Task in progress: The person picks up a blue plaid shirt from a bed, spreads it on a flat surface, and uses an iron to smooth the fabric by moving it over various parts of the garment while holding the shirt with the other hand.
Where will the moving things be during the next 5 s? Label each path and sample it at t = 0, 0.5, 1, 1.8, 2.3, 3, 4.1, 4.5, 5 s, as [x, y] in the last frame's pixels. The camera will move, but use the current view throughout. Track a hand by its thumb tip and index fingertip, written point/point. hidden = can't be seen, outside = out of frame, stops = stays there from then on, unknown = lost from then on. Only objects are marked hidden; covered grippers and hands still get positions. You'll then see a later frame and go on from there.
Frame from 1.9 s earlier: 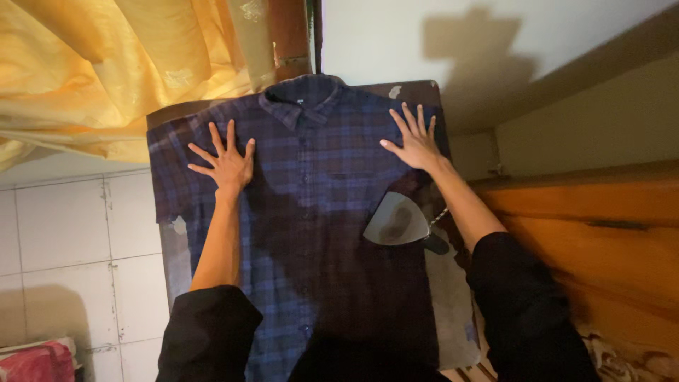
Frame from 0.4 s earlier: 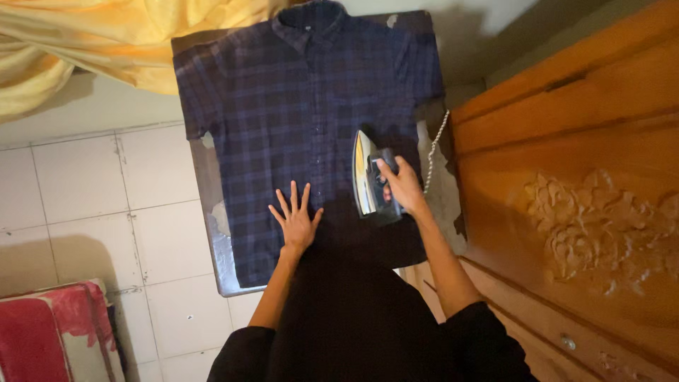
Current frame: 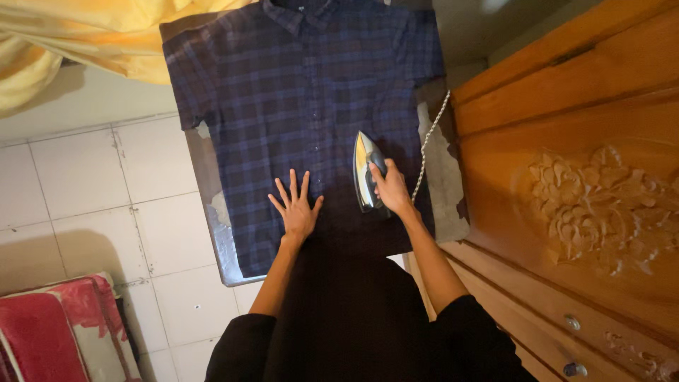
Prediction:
corded clothes iron: [369, 174] [376, 178] [376, 178] [376, 178] [374, 189] [408, 216] [401, 213] stops
left hand: [323, 198]/[306, 174] [321, 192]/[304, 168] [327, 188]/[303, 161] [326, 236]/[306, 212] [338, 244]/[308, 219] [359, 253]/[337, 220] [316, 236]/[292, 216] [308, 235]/[280, 221] [327, 245]/[312, 227]
right hand: [371, 166]/[377, 171] [400, 137]/[402, 129] [391, 128]/[408, 103] [406, 190]/[408, 180] [373, 185]/[381, 182] [409, 215]/[414, 213] [401, 158]/[400, 146] [399, 148]/[412, 134] [413, 181]/[423, 173]

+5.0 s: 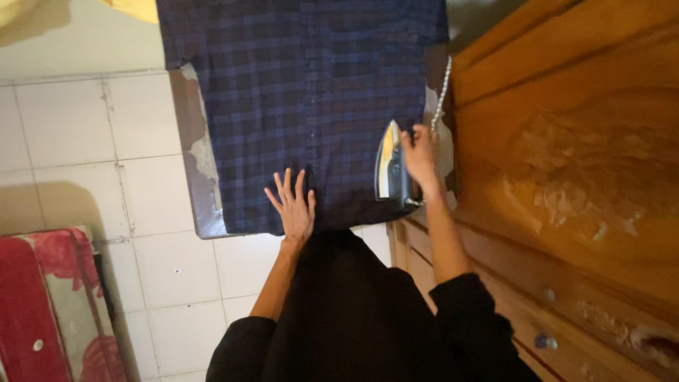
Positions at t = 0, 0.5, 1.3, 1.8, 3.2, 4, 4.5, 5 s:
corded clothes iron: [394, 166] [384, 168] [400, 169] [379, 174] [392, 166] [364, 162] [344, 177] [339, 207]
left hand: [313, 192]/[299, 170] [314, 201]/[301, 178] [351, 221]/[347, 190] [342, 221]/[324, 186] [368, 227]/[378, 217] [321, 207]/[321, 183] [310, 194]/[303, 179] [316, 212]/[308, 210]
right hand: [404, 136]/[416, 130] [384, 162]/[386, 174] [402, 164]/[405, 172] [379, 168]/[381, 174] [394, 159]/[394, 163] [361, 155]/[364, 159] [339, 174]/[342, 177] [333, 205]/[337, 206]

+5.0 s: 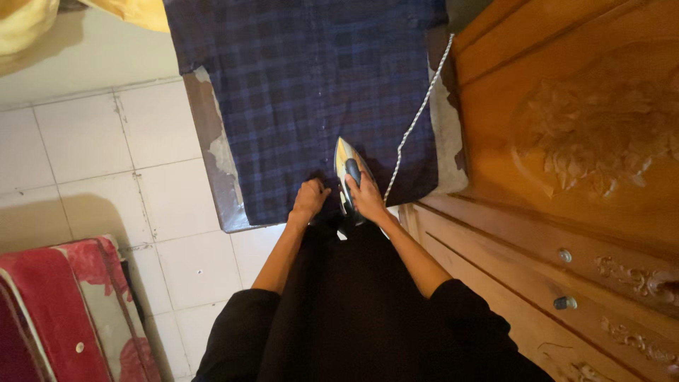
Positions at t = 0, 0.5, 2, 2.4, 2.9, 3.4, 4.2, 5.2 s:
corded clothes iron: [352, 178] [364, 168] [344, 139] [342, 132] [343, 119] [347, 98] [396, 84] [342, 53]
left hand: [329, 189]/[321, 188] [330, 198]/[321, 184] [321, 162]/[313, 161] [319, 153]/[313, 153] [322, 144]/[309, 110] [321, 148]/[313, 98] [328, 122]/[321, 89] [311, 92]/[307, 95]
right hand: [346, 177]/[350, 179] [360, 163]/[369, 157] [343, 132]/[351, 126] [338, 127]/[345, 126] [339, 113]/[345, 110] [341, 88]/[351, 91] [397, 75]/[398, 84] [333, 44]/[340, 58]

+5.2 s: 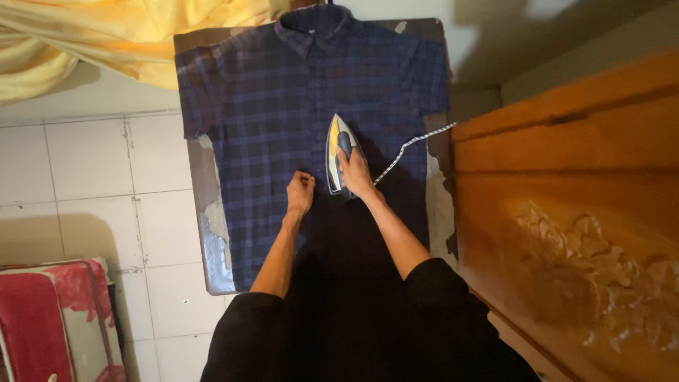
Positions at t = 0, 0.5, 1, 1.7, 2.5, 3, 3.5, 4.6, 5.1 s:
corded clothes iron: [344, 156] [342, 161] [343, 193] [344, 245] [362, 275] [402, 263] [407, 249] stops
left hand: [312, 176]/[308, 176] [312, 177]/[310, 175] [318, 214]/[309, 197] [323, 275]/[306, 246] [316, 309]/[324, 280] [347, 312]/[352, 292] [371, 326]/[389, 309] [373, 329]/[391, 310] [349, 310]/[352, 288]
right hand: [336, 149]/[342, 158] [334, 155]/[340, 164] [337, 190]/[344, 191] [338, 247]/[345, 234] [359, 279]/[370, 266] [402, 264]/[405, 259] [414, 250]/[410, 241] [424, 284]/[428, 286] [412, 264]/[422, 257]

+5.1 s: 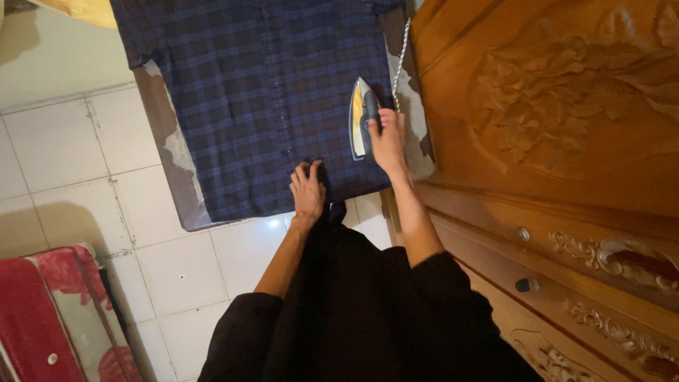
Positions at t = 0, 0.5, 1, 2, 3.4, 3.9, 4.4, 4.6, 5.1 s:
corded clothes iron: [366, 120] [355, 131] [319, 157] [354, 145] [309, 86] [304, 84] [305, 70] [324, 65] [357, 56]
left hand: [321, 187]/[319, 161] [298, 188]/[282, 171] [291, 191]/[277, 175] [310, 189]/[310, 164] [283, 118]/[273, 99] [285, 108]/[275, 92] [286, 103]/[275, 64] [286, 104]/[275, 65] [290, 103]/[279, 53]
right hand: [372, 121]/[380, 113] [354, 118]/[353, 128] [313, 150]/[317, 144] [355, 139]/[362, 140] [302, 72]/[303, 80] [296, 72]/[300, 78] [300, 59]/[306, 65] [320, 52]/[325, 56] [360, 39]/[362, 53]

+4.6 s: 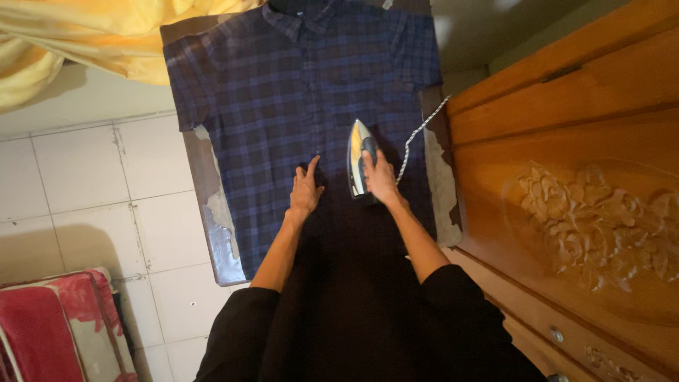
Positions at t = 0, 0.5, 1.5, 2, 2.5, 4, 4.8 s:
corded clothes iron: [364, 159] [396, 150] [372, 108] [352, 83] [340, 95] [337, 46] [336, 45]
left hand: [322, 191]/[316, 156] [327, 193]/[322, 149] [326, 147]/[318, 121] [314, 117]/[309, 116] [313, 115]/[310, 116] [317, 109]/[305, 112] [315, 110]/[305, 112]
right hand: [363, 154]/[366, 152] [402, 140]/[402, 150] [373, 98]/[373, 104] [349, 70]/[350, 78] [336, 85]/[339, 93] [333, 25]/[333, 35] [332, 23]/[333, 32]

